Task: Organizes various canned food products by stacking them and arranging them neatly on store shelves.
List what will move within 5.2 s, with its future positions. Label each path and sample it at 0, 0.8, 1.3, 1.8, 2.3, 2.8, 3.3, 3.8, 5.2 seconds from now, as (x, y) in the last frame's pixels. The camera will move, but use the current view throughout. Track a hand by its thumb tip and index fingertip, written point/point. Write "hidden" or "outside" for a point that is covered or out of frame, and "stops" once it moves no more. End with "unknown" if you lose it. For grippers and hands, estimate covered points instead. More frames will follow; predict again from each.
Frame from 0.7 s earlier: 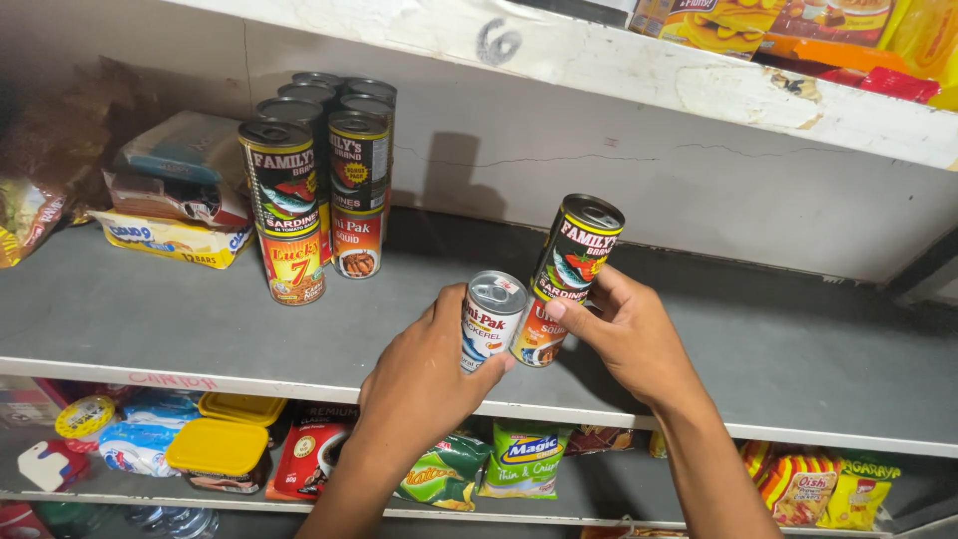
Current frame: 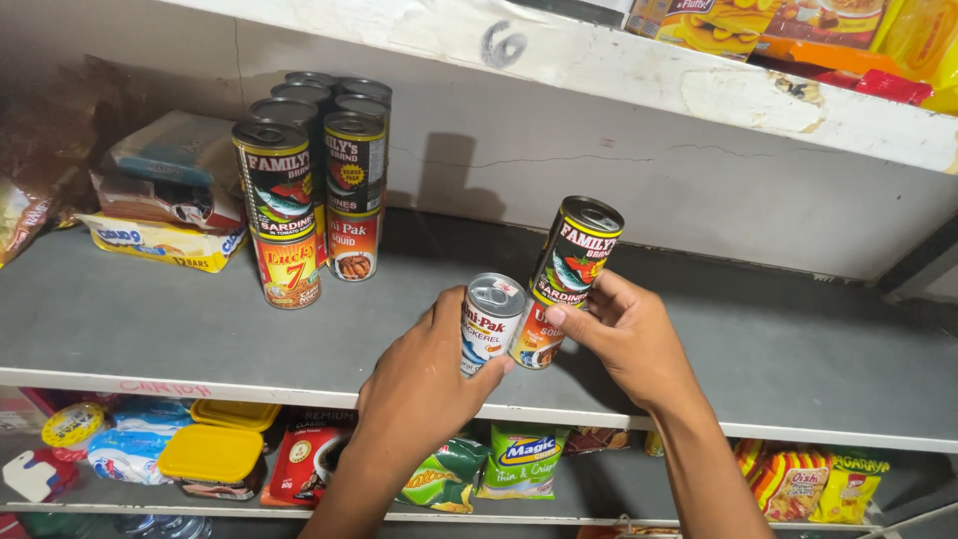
black Family's Brand sardines can: (576, 253) (570, 257) (574, 257) (604, 256) (615, 319) (612, 467) outside outside outside
black Family's Brand sardines can: (275, 180) (275, 180) (275, 180) (275, 180) (259, 155) (578, 340) (822, 421) outside outside
white Uni-Pak mackerel can: (489, 320) (484, 324) (488, 325) (450, 310) (426, 312) stops
left hand: (503, 365)/(465, 296) (497, 369)/(459, 296) (502, 371)/(462, 295) (470, 348)/(431, 292) (300, 184)/(208, 137) (613, 388)/(573, 294) (845, 531)/(824, 454) outside outside
right hand: (553, 312)/(550, 286) (549, 317)/(547, 286) (544, 309)/(545, 293) (578, 280)/(600, 252) (593, 349)/(614, 292) (569, 481)/(599, 392) outside/(808, 481) outside outside

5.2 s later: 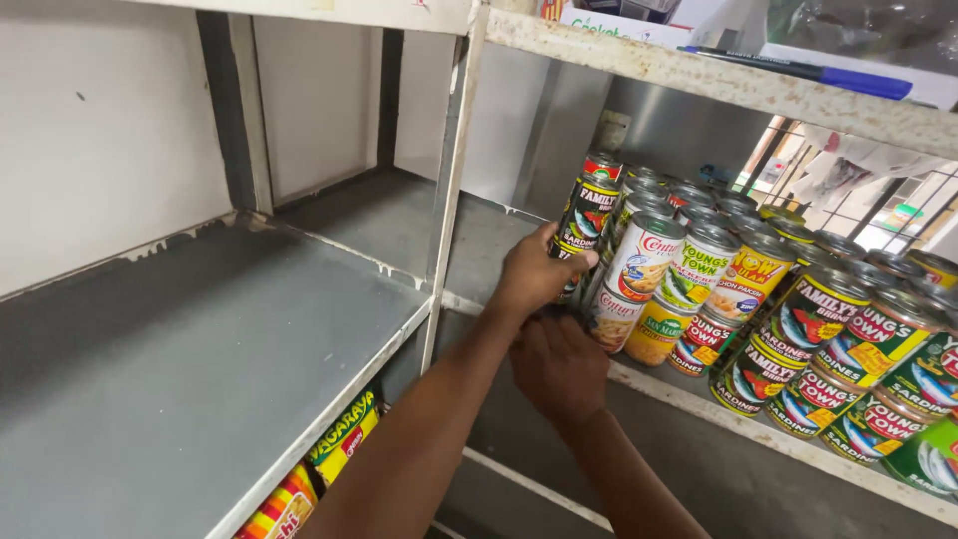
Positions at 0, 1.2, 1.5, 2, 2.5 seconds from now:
black Family's Brand sardines can: (566, 273) (577, 249) (577, 242) (601, 272) hidden
black Family's Brand sardines can: (588, 214) (594, 194) (594, 191) (643, 230) hidden
left hand: (593, 256)/(573, 231) (586, 258)/(569, 223) (580, 267)/(566, 243) (497, 434)/(506, 396) unknown
right hand: (522, 333)/(527, 336) (519, 332)/(528, 340) (519, 326)/(530, 335) (544, 341)/(552, 337) (342, 468)/(334, 439)

